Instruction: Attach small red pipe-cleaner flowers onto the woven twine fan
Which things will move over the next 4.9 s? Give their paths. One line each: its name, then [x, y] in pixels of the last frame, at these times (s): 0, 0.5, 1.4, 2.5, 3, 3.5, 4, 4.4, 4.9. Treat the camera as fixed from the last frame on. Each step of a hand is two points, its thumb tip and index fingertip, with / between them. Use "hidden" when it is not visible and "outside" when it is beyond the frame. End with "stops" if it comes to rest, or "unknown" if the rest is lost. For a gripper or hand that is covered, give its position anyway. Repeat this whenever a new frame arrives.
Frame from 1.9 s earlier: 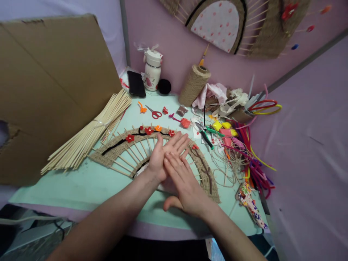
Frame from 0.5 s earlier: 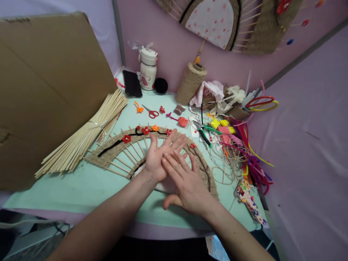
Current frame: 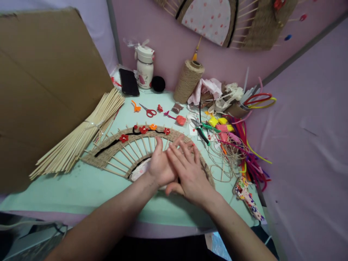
small red clay petal: hidden [183, 161] [193, 145] [192, 145] [192, 145] [195, 146] [194, 145] stops
left hand: [155, 133]/[180, 132] [158, 132]/[180, 132] [160, 131]/[177, 133] [188, 150]/[184, 150] [187, 153]/[190, 152] [193, 143]/[197, 147] [193, 147]/[194, 148] [194, 147]/[193, 148] [197, 134]/[198, 136]
right hand: [163, 196]/[167, 152] [188, 162]/[185, 156] [195, 146]/[195, 148] [193, 147]/[193, 150] [195, 149]/[194, 150] [195, 148]/[193, 149] [195, 149]/[193, 150] [196, 150]/[193, 150] [198, 148]/[194, 150]

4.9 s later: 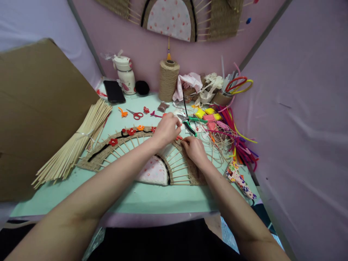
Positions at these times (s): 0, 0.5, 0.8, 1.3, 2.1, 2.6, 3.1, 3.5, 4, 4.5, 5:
left hand: [179, 128]/[180, 130] [192, 150]/[189, 153] [172, 137]/[178, 140] [166, 138]/[178, 138] [158, 136]/[161, 136] [159, 136]/[162, 137] stops
right hand: [185, 141]/[182, 144] [191, 152]/[186, 150] [208, 145]/[201, 145] [175, 148]/[175, 148] [181, 140]/[180, 142] [181, 140]/[180, 142] [181, 140]/[182, 143] [181, 145]/[180, 141] [182, 145]/[181, 139] [181, 145]/[180, 139] [188, 126]/[187, 123]

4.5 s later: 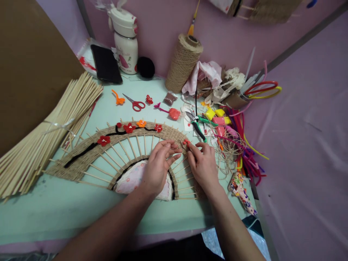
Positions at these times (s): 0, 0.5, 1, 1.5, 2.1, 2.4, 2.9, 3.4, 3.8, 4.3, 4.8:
red clay packet: [174, 115] [174, 115] [174, 115] [171, 112] [179, 112] [180, 112] [184, 114] [182, 115] [171, 115] [170, 115] [168, 114]
left hand: [171, 143]/[172, 143] [170, 143]/[173, 144] [182, 131]/[184, 124] [168, 113]/[174, 107] [178, 113]/[185, 103] [179, 113]/[185, 104] [181, 116]/[189, 104] [179, 116]/[186, 107] [168, 113]/[171, 113] [176, 110]/[178, 105] [203, 129]/[201, 124]
right hand: [190, 152]/[188, 144] [206, 132]/[203, 128] [188, 115]/[185, 116] [180, 112]/[177, 111] [187, 111]/[189, 110] [192, 113]/[189, 109] [185, 115]/[183, 113] [185, 117]/[185, 118] [192, 122]/[191, 124] [190, 121]/[188, 122] [203, 132]/[197, 124]

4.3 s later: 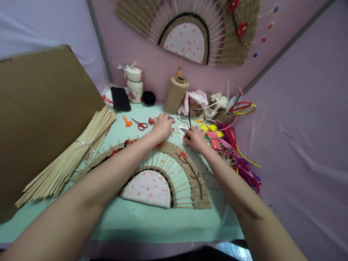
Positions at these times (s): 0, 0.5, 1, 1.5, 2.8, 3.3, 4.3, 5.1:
left hand: [173, 128]/[175, 124] [192, 141]/[190, 137] [179, 151]/[177, 161] [177, 161]/[176, 168] [174, 159]/[174, 171] [175, 164]/[178, 161] [153, 154]/[179, 153] [147, 152]/[170, 148]
right hand: [186, 137]/[185, 138] [192, 143]/[187, 138] [200, 169]/[195, 164] [192, 171]/[187, 167] [193, 168]/[188, 165] [190, 174]/[184, 166] [153, 222]/[161, 170] [153, 227]/[158, 176]

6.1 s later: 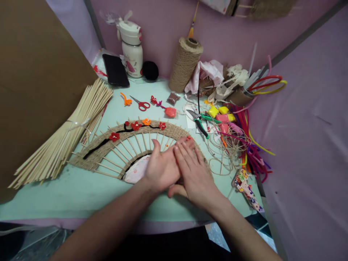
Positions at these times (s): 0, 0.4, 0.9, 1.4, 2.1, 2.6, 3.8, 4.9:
small red clay petal: hidden [169, 166] [173, 168] [173, 166] [173, 162] [170, 161] [193, 138] [190, 138]
left hand: [155, 138]/[184, 136] [156, 138]/[185, 137] [164, 139]/[193, 141] [162, 139]/[190, 139] [159, 137]/[188, 137] [160, 137]/[188, 137] [188, 138]/[192, 136] [183, 143]/[189, 140]
right hand: [160, 199]/[169, 151] [184, 169]/[179, 158] [178, 172]/[176, 157] [162, 201]/[171, 160] [163, 198]/[170, 158] [174, 189]/[178, 152] [200, 141]/[198, 140] [192, 142]/[190, 143]

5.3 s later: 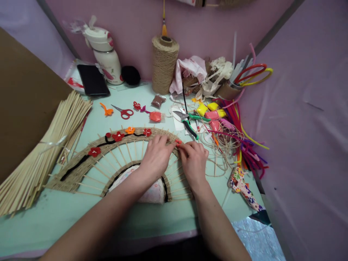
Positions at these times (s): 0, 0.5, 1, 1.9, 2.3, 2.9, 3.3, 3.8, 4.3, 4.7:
left hand: [170, 149]/[176, 143] [170, 149]/[175, 143] [170, 150]/[177, 143] [173, 147]/[177, 140] [175, 144]/[179, 139] [174, 146]/[179, 140] [164, 131]/[166, 119] [146, 122]/[144, 111] [160, 113]/[159, 115] [161, 103]/[160, 110]
right hand: [180, 147]/[178, 146] [184, 148]/[182, 147] [179, 153]/[175, 147] [185, 151]/[182, 142] [182, 150]/[182, 142] [187, 153]/[186, 144] [215, 151]/[212, 143] [240, 109]/[234, 109] [231, 101]/[229, 103] [216, 102]/[215, 101]

